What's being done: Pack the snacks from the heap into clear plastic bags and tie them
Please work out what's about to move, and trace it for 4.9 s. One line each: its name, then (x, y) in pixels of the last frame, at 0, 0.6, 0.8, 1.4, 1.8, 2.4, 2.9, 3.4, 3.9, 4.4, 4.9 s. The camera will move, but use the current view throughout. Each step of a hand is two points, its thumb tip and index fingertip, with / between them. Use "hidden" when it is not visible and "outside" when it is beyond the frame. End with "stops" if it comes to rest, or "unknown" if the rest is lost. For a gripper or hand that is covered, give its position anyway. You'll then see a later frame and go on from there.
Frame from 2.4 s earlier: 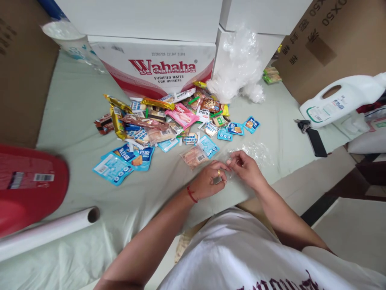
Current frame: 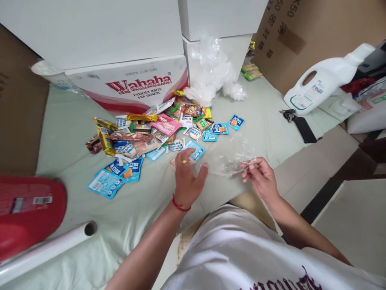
clear plastic film sheet: (232, 157) (241, 173) (237, 177) (208, 187) (214, 189) (223, 179) (220, 174) (226, 175) (223, 176) (221, 185) (219, 183)
left hand: (206, 165)/(200, 151) (225, 166)/(225, 170) (229, 169)/(226, 173) (187, 194)/(169, 184) (182, 172)/(185, 176) (180, 173)/(182, 174) (174, 190)/(180, 189) (201, 177)/(202, 170) (207, 176)/(207, 164) (210, 177)/(210, 164) (211, 179)/(211, 171)
right hand: (250, 166)/(251, 167) (258, 176)/(254, 166) (239, 166)/(239, 159) (226, 162)/(228, 166) (237, 167)/(237, 171) (206, 218)/(199, 215) (204, 218)/(188, 214) (204, 219)/(191, 218) (224, 194)/(213, 189) (194, 151)/(195, 147) (180, 162)/(181, 151)

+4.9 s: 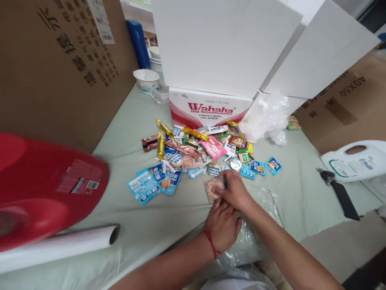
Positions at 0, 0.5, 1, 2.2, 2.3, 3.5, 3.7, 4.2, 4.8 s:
clear plastic film sheet: (250, 230) (250, 237) (254, 233) (236, 231) (234, 231) (245, 225) (246, 226) (244, 206) (239, 199)
pinkish-tan snack packet: (213, 188) (192, 169) (190, 154) (237, 212) (233, 212) (238, 206) stops
left hand: (243, 221)/(242, 209) (244, 220)/(243, 203) (243, 220)/(243, 200) (225, 199)/(232, 186) (223, 196)/(230, 185) (220, 244)/(228, 236) (216, 277)/(226, 236) (214, 216)/(214, 218) (209, 192)/(205, 197)
right hand: (215, 188)/(219, 176) (193, 166)/(192, 162) (192, 148)/(190, 148) (239, 222)/(230, 198) (234, 224)/(228, 197) (268, 257)/(259, 251) (279, 250)/(269, 247) (268, 208)/(262, 207) (260, 184)/(257, 184)

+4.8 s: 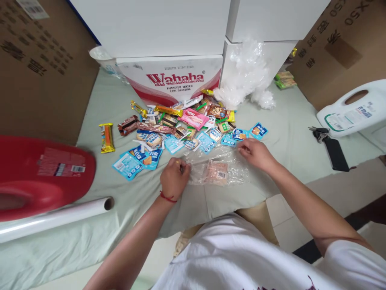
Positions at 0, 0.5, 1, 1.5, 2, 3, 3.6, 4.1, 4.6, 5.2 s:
clear plastic film sheet: (217, 167) (216, 169) (201, 175) (201, 174) (199, 174) (201, 173) (196, 172) (208, 170) (224, 172) (227, 177)
pinkish-tan snack packet: (217, 172) (217, 172) (211, 177) (212, 171) (207, 175) (210, 174) hidden hidden (215, 170) (219, 174)
left hand: (187, 164)/(185, 169) (192, 166)/(180, 153) (189, 169)/(185, 172) (189, 166)/(188, 161) (186, 164)/(184, 163) (189, 163)/(186, 162) (187, 162)/(186, 164) (192, 169)/(181, 159) (209, 178)/(212, 175) (219, 184)/(226, 175)
right hand: (238, 150)/(236, 151) (211, 149)/(212, 148) (212, 179)/(207, 179) (211, 190)/(206, 188) (205, 193)/(194, 172) (208, 170)/(211, 162) (203, 180)/(196, 178) (198, 187)/(192, 179) (210, 194)/(203, 181) (236, 176)/(237, 176)

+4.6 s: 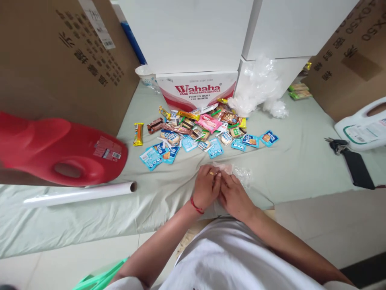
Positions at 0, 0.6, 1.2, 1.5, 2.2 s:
clear plastic film sheet: (232, 171) (235, 177) (230, 174) (223, 166) (226, 168)
left hand: (218, 175)/(221, 172) (227, 182)/(234, 173) (227, 184)/(236, 177) (223, 184)/(232, 183) (228, 190)/(233, 169)
right hand: (218, 191)/(212, 178) (244, 177)/(246, 178) (236, 169)/(240, 174) (220, 167)/(217, 167) (223, 201)/(218, 192)

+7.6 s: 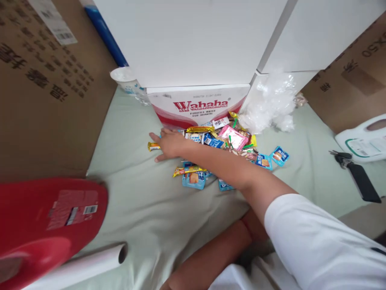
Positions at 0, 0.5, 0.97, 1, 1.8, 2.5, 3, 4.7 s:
yellow-orange snack bar: (156, 146) (168, 158) (180, 145) (186, 144) (180, 166) stops
folded clear plastic film: hidden hidden hidden hidden (250, 125) (264, 153) (255, 175) (267, 199)
folded clear plastic film: hidden hidden hidden hidden hidden (272, 147) (297, 176) (289, 124)
small wad of clear plastic film: hidden hidden hidden hidden (242, 121) (272, 134) stops
right hand: (154, 159)/(152, 136) (176, 164)/(170, 150) (195, 152)/(191, 138) (198, 152)/(195, 136) (252, 131)/(250, 127) (280, 146)/(280, 148) (304, 178)/(303, 179) unknown

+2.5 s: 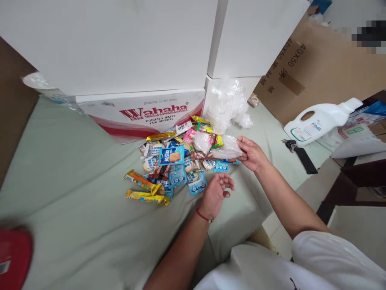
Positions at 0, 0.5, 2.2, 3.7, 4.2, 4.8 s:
folded clear plastic film: (224, 151) (221, 174) (236, 193) (239, 179) (241, 183) (238, 187)
folded clear plastic film: (231, 144) (256, 167) (246, 121) stops
left hand: (221, 174)/(228, 178) (227, 179)/(224, 180) (229, 183)/(228, 186) (234, 186)/(224, 188) (236, 192)/(238, 194) (223, 177)/(217, 181)
right hand: (235, 143)/(238, 144) (259, 167)/(260, 168) unknown

